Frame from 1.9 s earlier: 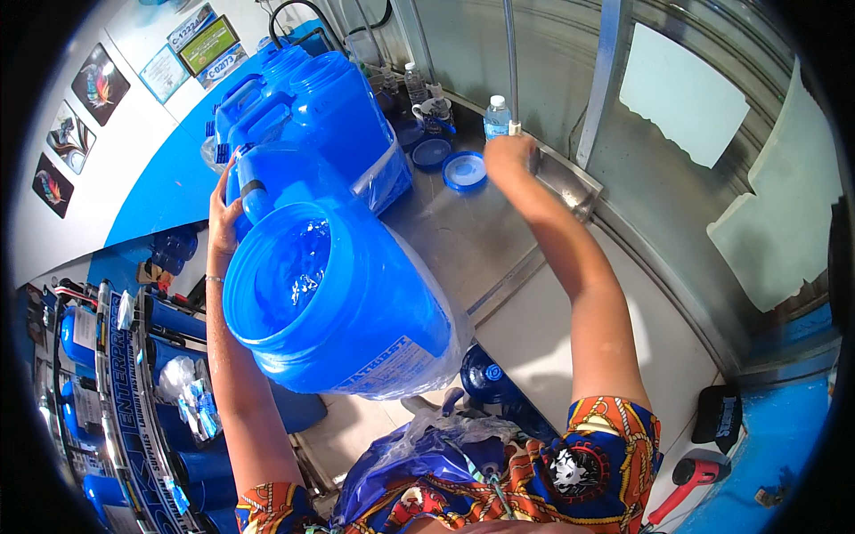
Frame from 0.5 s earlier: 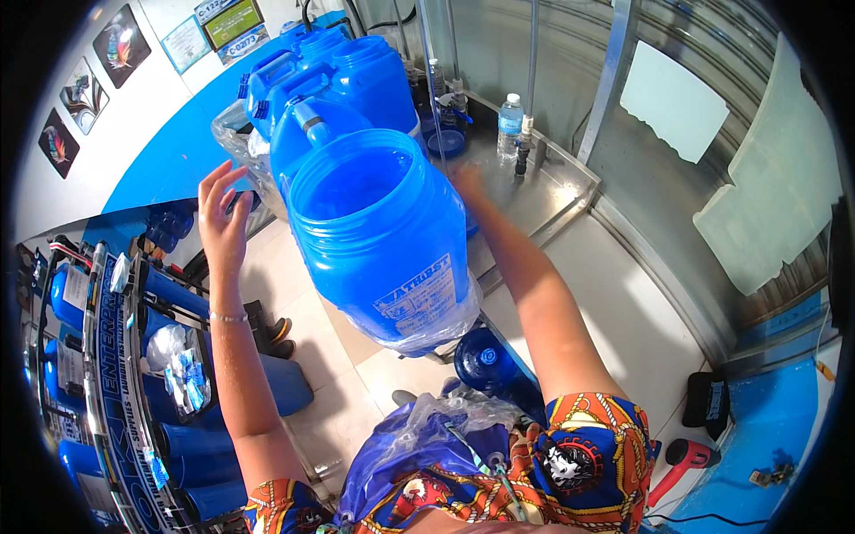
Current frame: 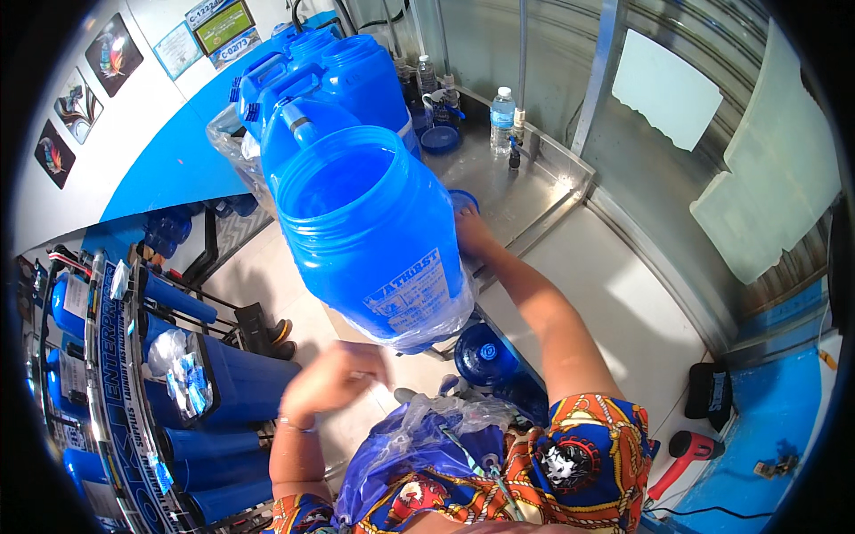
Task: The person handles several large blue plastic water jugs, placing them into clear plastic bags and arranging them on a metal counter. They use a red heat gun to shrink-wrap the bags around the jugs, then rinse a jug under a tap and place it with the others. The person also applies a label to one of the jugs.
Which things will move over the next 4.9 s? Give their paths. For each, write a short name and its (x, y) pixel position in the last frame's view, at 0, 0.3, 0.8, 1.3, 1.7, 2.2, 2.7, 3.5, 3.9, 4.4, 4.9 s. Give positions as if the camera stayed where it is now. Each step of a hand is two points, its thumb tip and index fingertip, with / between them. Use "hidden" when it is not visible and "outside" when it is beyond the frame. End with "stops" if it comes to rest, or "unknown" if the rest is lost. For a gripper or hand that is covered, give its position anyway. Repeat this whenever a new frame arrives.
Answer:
large blue screw cap: (462, 206) (467, 194) (544, 245) (575, 244) (500, 143) (382, 95) (329, 189) (341, 174) stops
translucent white inner lid: hidden hidden hidden (631, 205) (445, 121) (438, 142) hidden hidden hidden hidden hidden
dark blue round lid: (440, 139) (440, 139) (440, 139) hidden hidden hidden hidden (443, 151) (450, 204) stops
left hand: (367, 382)/(383, 383) (498, 308)/(508, 307) (535, 243)/(534, 245) (572, 265)/(568, 251) (324, 189)/(339, 177) (347, 226)/(339, 197) (331, 247)/(307, 179) (287, 260)/(265, 218) (284, 250)/(271, 197) (287, 248)/(267, 180) (294, 242)/(272, 173)
right hand: (446, 228)/(445, 215) (484, 177)/(486, 177) (561, 226)/(541, 220) (587, 253)/(555, 209) (489, 168)/(489, 95) (378, 150)/(352, 74) (402, 247)/(306, 149) (431, 179)/(431, 178) (506, 146)/(508, 141) (471, 159)/(475, 159) (416, 215)/(430, 207)

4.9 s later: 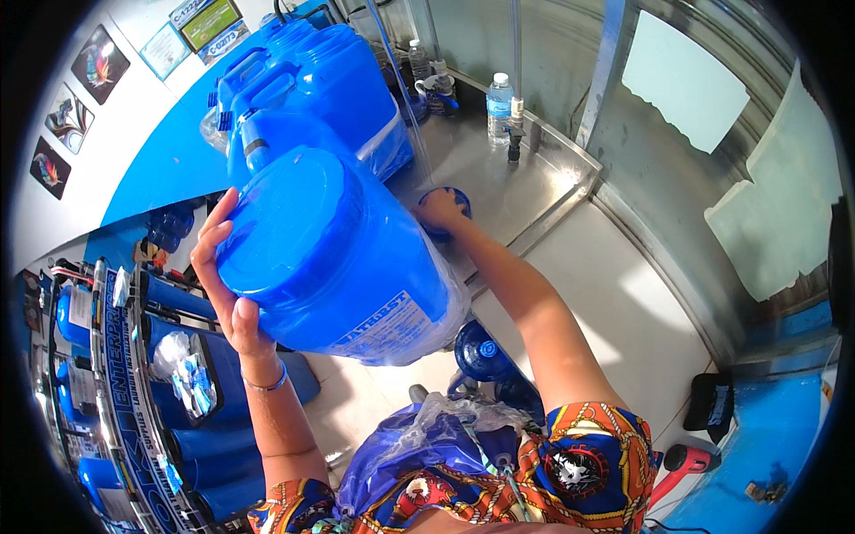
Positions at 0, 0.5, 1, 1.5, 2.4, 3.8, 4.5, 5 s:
dark blue round lid: (445, 212) (436, 214) (416, 222) hidden hidden hidden hidden hidden
left hand: (246, 305)/(224, 218) (251, 303)/(232, 214) (257, 296)/(236, 209) (271, 326)/(220, 285) outside (233, 411)/(232, 408) (201, 395)/(202, 397) (200, 395)/(203, 395)
right hand: (410, 214)/(425, 204) (418, 209)/(431, 202) (500, 138)/(507, 117) (511, 194)/(503, 153) (275, 527)/(271, 530) (286, 425)/(278, 421) (217, 397)/(203, 390) (212, 394)/(201, 391)

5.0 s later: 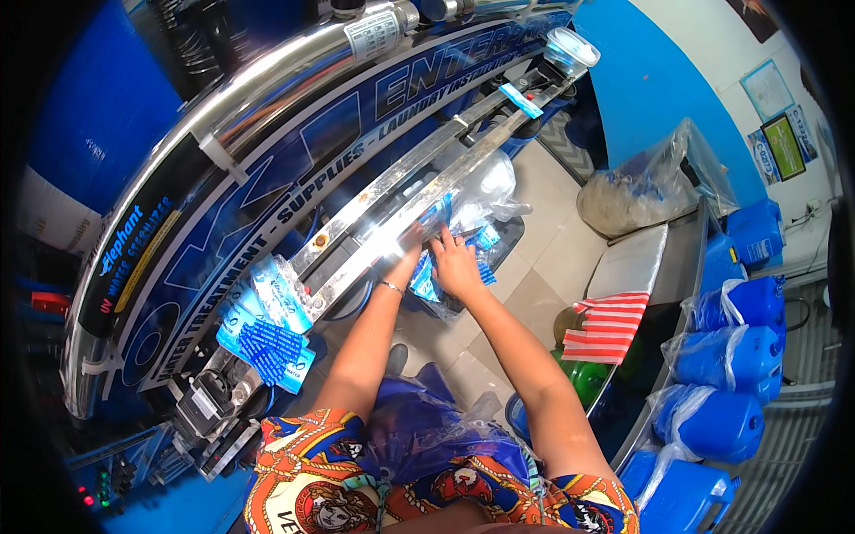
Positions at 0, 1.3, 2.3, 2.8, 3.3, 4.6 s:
white printed shrink seal band: hidden (492, 258) outside outside outside outside
left hand: (419, 228)/(416, 228) (495, 243)/(499, 241) unknown
right hand: (439, 268)/(435, 242) (525, 230)/(503, 220) unknown

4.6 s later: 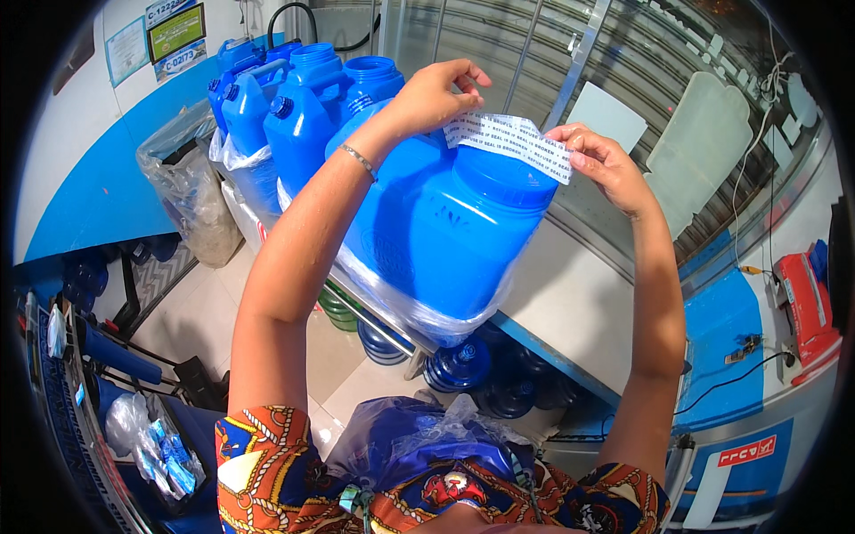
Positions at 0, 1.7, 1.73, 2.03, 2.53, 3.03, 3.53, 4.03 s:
white printed shrink seal band: (509, 140) (508, 165) (507, 165) (510, 160) (513, 163) (513, 159) (527, 137) (531, 145)
left hand: (476, 100)/(484, 87) (475, 190)/(484, 114) (476, 188)/(483, 111) (474, 175)/(464, 120) (471, 192)/(455, 136) (479, 206)/(454, 146) (509, 241)/(484, 164) (484, 242)/(478, 181)
right hand: (567, 161)/(564, 159) (520, 144)/(506, 111) (520, 146)/(506, 114) (516, 142)/(503, 126) (538, 153)/(530, 115) (551, 136)/(526, 108) (513, 123)/(497, 89) (512, 125)/(492, 91)

